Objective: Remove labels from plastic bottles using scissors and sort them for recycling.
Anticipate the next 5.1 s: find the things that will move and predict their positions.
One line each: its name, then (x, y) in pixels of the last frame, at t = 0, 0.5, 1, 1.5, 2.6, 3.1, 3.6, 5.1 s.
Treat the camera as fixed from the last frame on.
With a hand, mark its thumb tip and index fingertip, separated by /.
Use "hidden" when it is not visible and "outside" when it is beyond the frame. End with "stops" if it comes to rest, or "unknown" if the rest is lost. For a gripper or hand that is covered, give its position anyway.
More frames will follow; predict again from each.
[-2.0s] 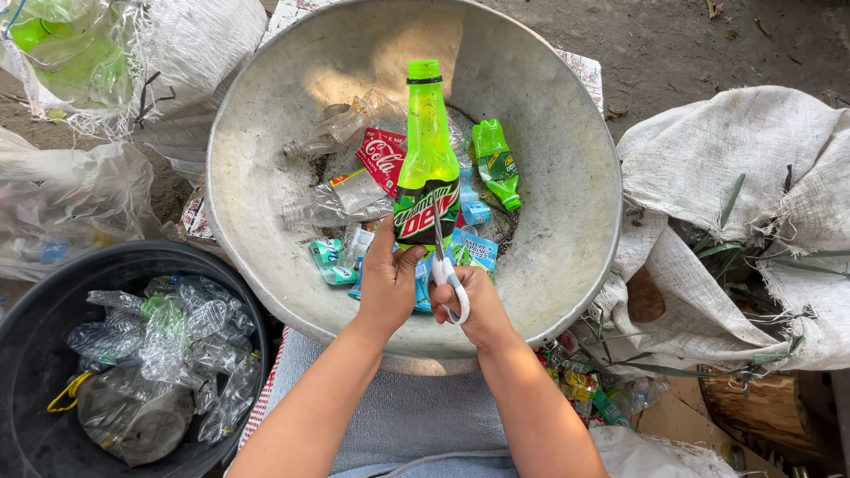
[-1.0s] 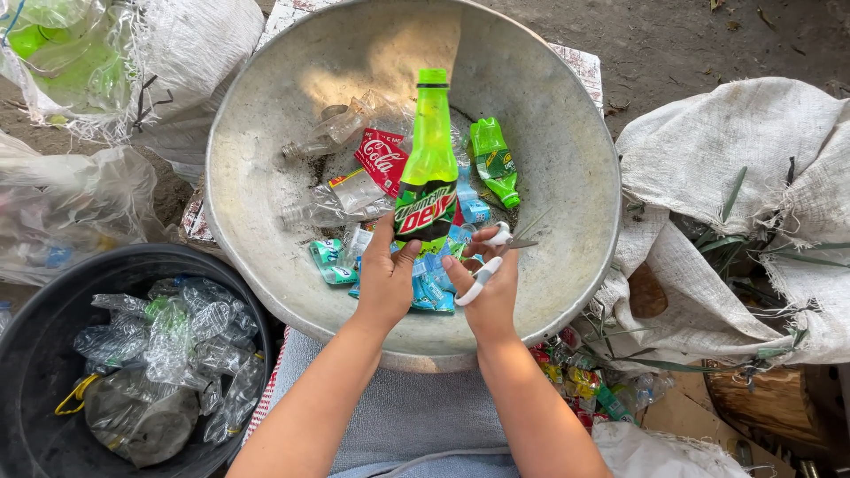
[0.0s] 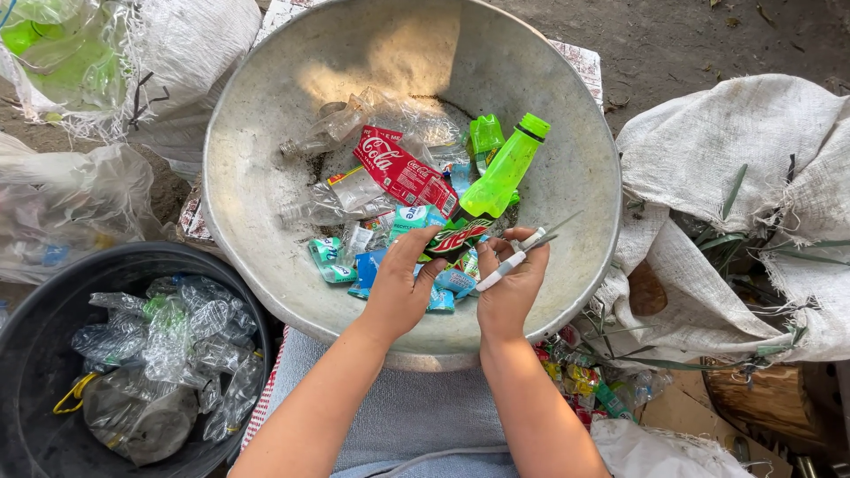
green Mountain Dew bottle with black neck ring: (486, 197) (502, 213) (473, 180) (481, 203) (433, 227) (456, 253) (429, 216) (337, 217)
white-handled scissors: (523, 250) (520, 249) (490, 252) (475, 255) (517, 252) (533, 239) (504, 248) (486, 230)
Mountain Dew label: (458, 236) (458, 249) (450, 220) (458, 237) (447, 264) (474, 283) (461, 234) (442, 257)
left hand: (443, 254)/(446, 224) (452, 257)/(463, 235) (433, 240)/(434, 214) (456, 261)/(451, 222) (421, 234)/(392, 207) (463, 278)/(448, 206) (444, 248)/(408, 195) (347, 213)/(333, 195)
right hand: (477, 242)/(514, 233) (469, 242)/(512, 233) (446, 249)/(494, 231) (439, 258)/(480, 237) (471, 257)/(498, 234) (499, 278)/(487, 233) (450, 282)/(472, 219) (452, 249)/(479, 232)

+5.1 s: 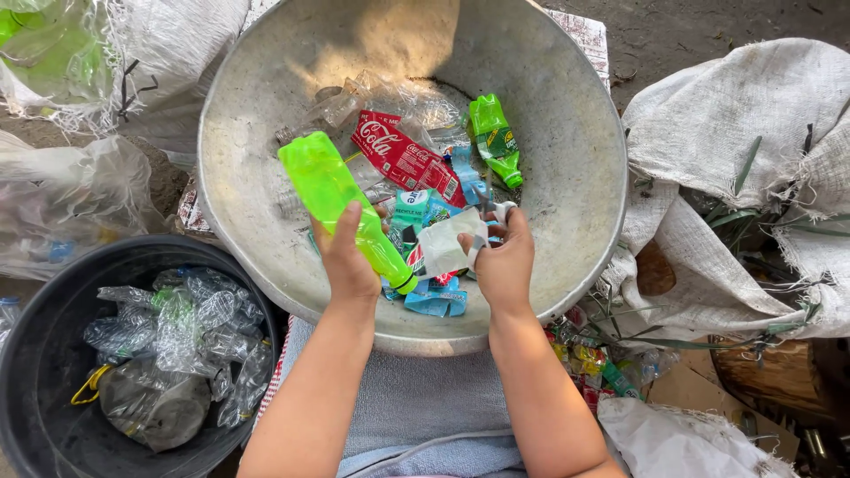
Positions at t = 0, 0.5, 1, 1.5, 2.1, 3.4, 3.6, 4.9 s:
green Mountain Dew bottle with black neck ring: (340, 206) (235, 252) (204, 421) stops
white-handled scissors: (491, 215) (506, 223) (457, 225) (602, 270) (607, 264) (479, 229) (469, 234) (529, 236)
small crushed green bottle: (495, 139) (495, 139) (495, 139) (495, 139) (534, 142) (404, 169) (411, 188) (444, 205)
dark green and yellow label: (497, 142) (497, 142) (497, 142) (497, 142) (535, 145) (403, 168) (406, 182) (445, 194)
left hand: (349, 202)/(335, 183) (225, 262)/(222, 190) (152, 299)/(63, 299) (484, 180)/(491, 160) (535, 164)/(537, 153) (386, 158)/(380, 141) (386, 160)/(406, 156) (436, 189)/(454, 160)
right hand: (458, 236)/(484, 217) (460, 225)/(515, 205) (436, 249)/(460, 218) (579, 257)/(585, 223) (569, 257)/(571, 219) (460, 244)/(443, 245) (437, 256)/(446, 239) (472, 239)/(513, 208)

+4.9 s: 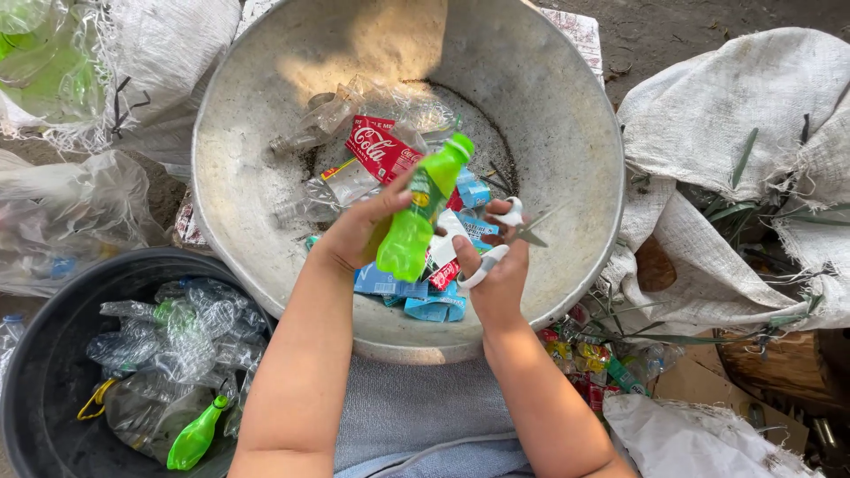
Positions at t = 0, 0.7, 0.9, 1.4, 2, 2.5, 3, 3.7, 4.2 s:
white-handled scissors: (509, 234) (478, 224) (470, 220) (464, 228) (440, 234) (431, 241) (423, 242) (436, 239) (435, 242)
small crushed green bottle: (422, 206) (438, 207) (428, 194) (419, 175) (406, 170) (394, 165) (400, 162) (406, 162) (416, 164)
dark green and yellow label: (425, 195) (439, 227) (435, 207) (421, 182) (408, 178) (394, 171) (399, 170) (407, 170) (415, 173)
left hand: (412, 190)/(433, 161) (425, 223)/(442, 215) (415, 197)/(436, 192) (387, 159)/(425, 157) (371, 150)/(414, 151) (366, 140)/(390, 125) (358, 145)/(408, 133) (369, 149)/(419, 136) (376, 151)/(432, 143)
right hand: (452, 239)/(492, 206) (461, 235)/(488, 218) (446, 236)/(474, 213) (443, 236)/(459, 219) (421, 258)/(438, 267) (429, 268)/(403, 275) (442, 257)/(410, 290) (443, 250)/(426, 283) (424, 259)/(428, 282)

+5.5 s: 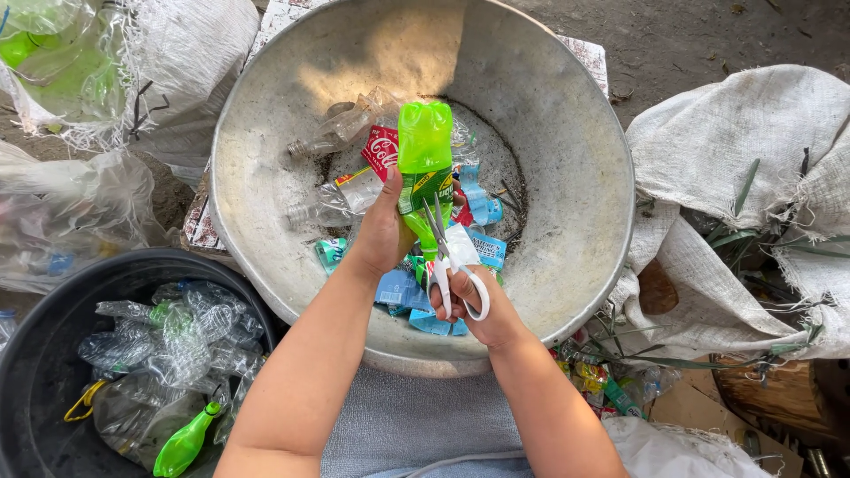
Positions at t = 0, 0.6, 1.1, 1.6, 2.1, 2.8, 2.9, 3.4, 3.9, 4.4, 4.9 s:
white-handled scissors: (445, 255) (453, 251) (450, 254) (466, 250) (462, 286) stops
small crushed green bottle: (425, 181) (434, 193) (434, 193) (418, 189) (397, 219) (428, 228) (426, 226) (420, 219) (427, 215) (428, 219) (449, 215)
dark green and yellow label: (425, 189) (433, 201) (431, 201) (418, 195) (400, 227) (430, 236) (429, 231) (458, 222) (454, 227) (453, 227) (461, 246)
left hand: (387, 169)/(432, 157) (403, 177)/(446, 170) (406, 181)/(440, 171) (390, 176)/(430, 180) (369, 203)/(407, 204) (429, 231)/(438, 212) (436, 247)/(433, 215) (434, 226)/(406, 200) (440, 249)/(434, 227) (431, 242)/(431, 226) (440, 257)/(425, 227)
right hand: (460, 265)/(437, 301) (457, 270)/(439, 294) (449, 273)/(445, 297) (460, 288)/(495, 247) (477, 254)/(477, 249) (427, 248)/(456, 201) (436, 239)/(456, 202) (463, 229)/(471, 204) (467, 230)/(473, 203) (468, 231)/(474, 215) (429, 256)/(446, 252)

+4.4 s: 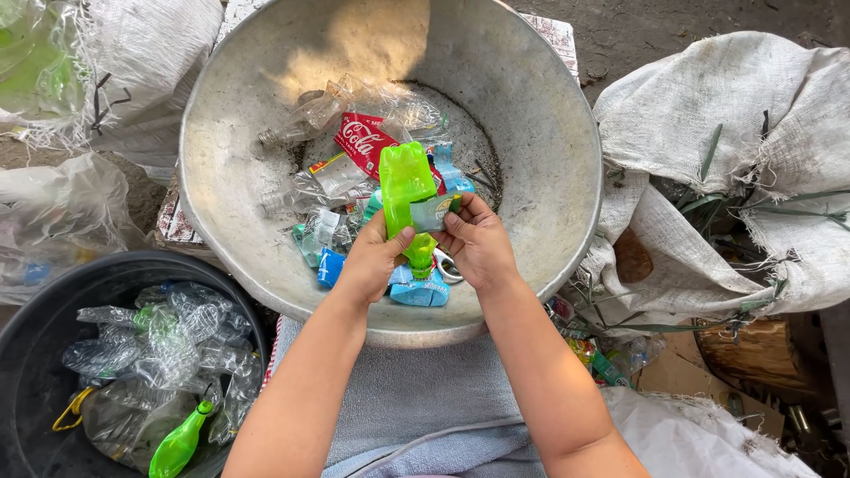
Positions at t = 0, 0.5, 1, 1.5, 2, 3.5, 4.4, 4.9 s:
small crushed green bottle: (409, 206) (432, 200) (429, 201) (334, 195) (321, 207) hidden (222, 421) (222, 421)
dark green and yellow label: (433, 211) (440, 229) (442, 230) (467, 194) (448, 236) stops
small dirty clear bottle: (305, 119) (305, 119) (305, 119) (305, 119) (305, 119) (305, 119) (401, 178) (399, 169)
left hand: (412, 227)/(412, 212) (422, 240)/(405, 212) (419, 230)/(412, 208) (311, 212)/(338, 202) (312, 214)/(321, 214) (290, 161)/(290, 127) (377, 117)/(376, 156) (438, 194)/(426, 182)
right hand: (448, 214)/(453, 198) (411, 240)/(428, 236) (423, 228)/(432, 257) (453, 214)/(455, 218) (428, 249)/(447, 206) (432, 275)/(438, 236) (427, 225)/(448, 181) (414, 236)/(439, 185)

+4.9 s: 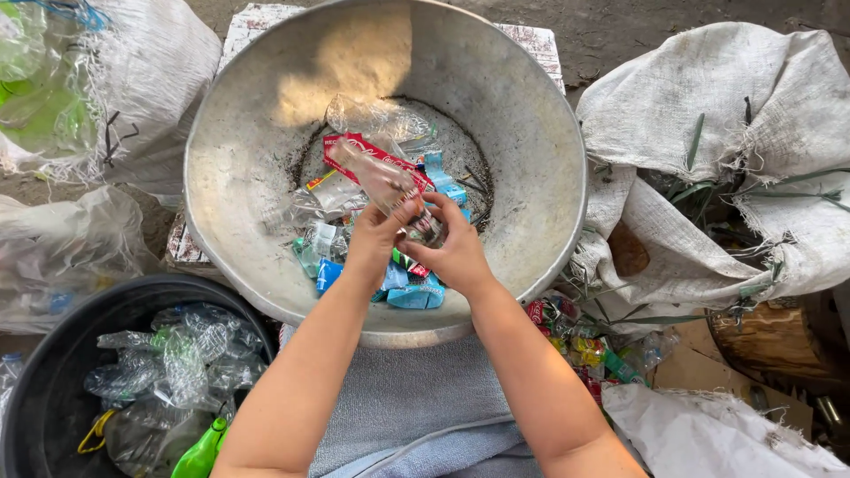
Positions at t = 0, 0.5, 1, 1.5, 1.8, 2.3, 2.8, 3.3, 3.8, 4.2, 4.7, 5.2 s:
small dirty clear bottle: (382, 183) (365, 191) (372, 194) (365, 193) (355, 192) (380, 193) (389, 202) (392, 200) (402, 203) (400, 204) (372, 190) (277, 197)
small brown and red label: (417, 223) (398, 220) (395, 221) (412, 223) (396, 221) (408, 221) (425, 213) (429, 216) (442, 222) (446, 223) (461, 216) hidden
left hand: (420, 205)/(410, 194) (389, 201)/(388, 191) (413, 233)/(393, 196) (407, 228)/(377, 187) (403, 226)/(374, 192) (378, 194)/(379, 181) (421, 227)/(398, 202) (420, 230)/(396, 199) (428, 240)/(407, 206) (423, 241)/(407, 208) (404, 217)/(382, 188) (329, 199)/(265, 187)
right hand: (399, 248)/(421, 197) (425, 226)/(419, 221) (418, 236)/(425, 235) (430, 230)/(434, 236) (435, 227)/(433, 228) (400, 246)/(416, 221) (428, 222)/(428, 230) (429, 223)/(430, 222) (428, 226)/(438, 234) (431, 223)/(442, 235) (456, 213)/(463, 214) (435, 229)/(444, 202)

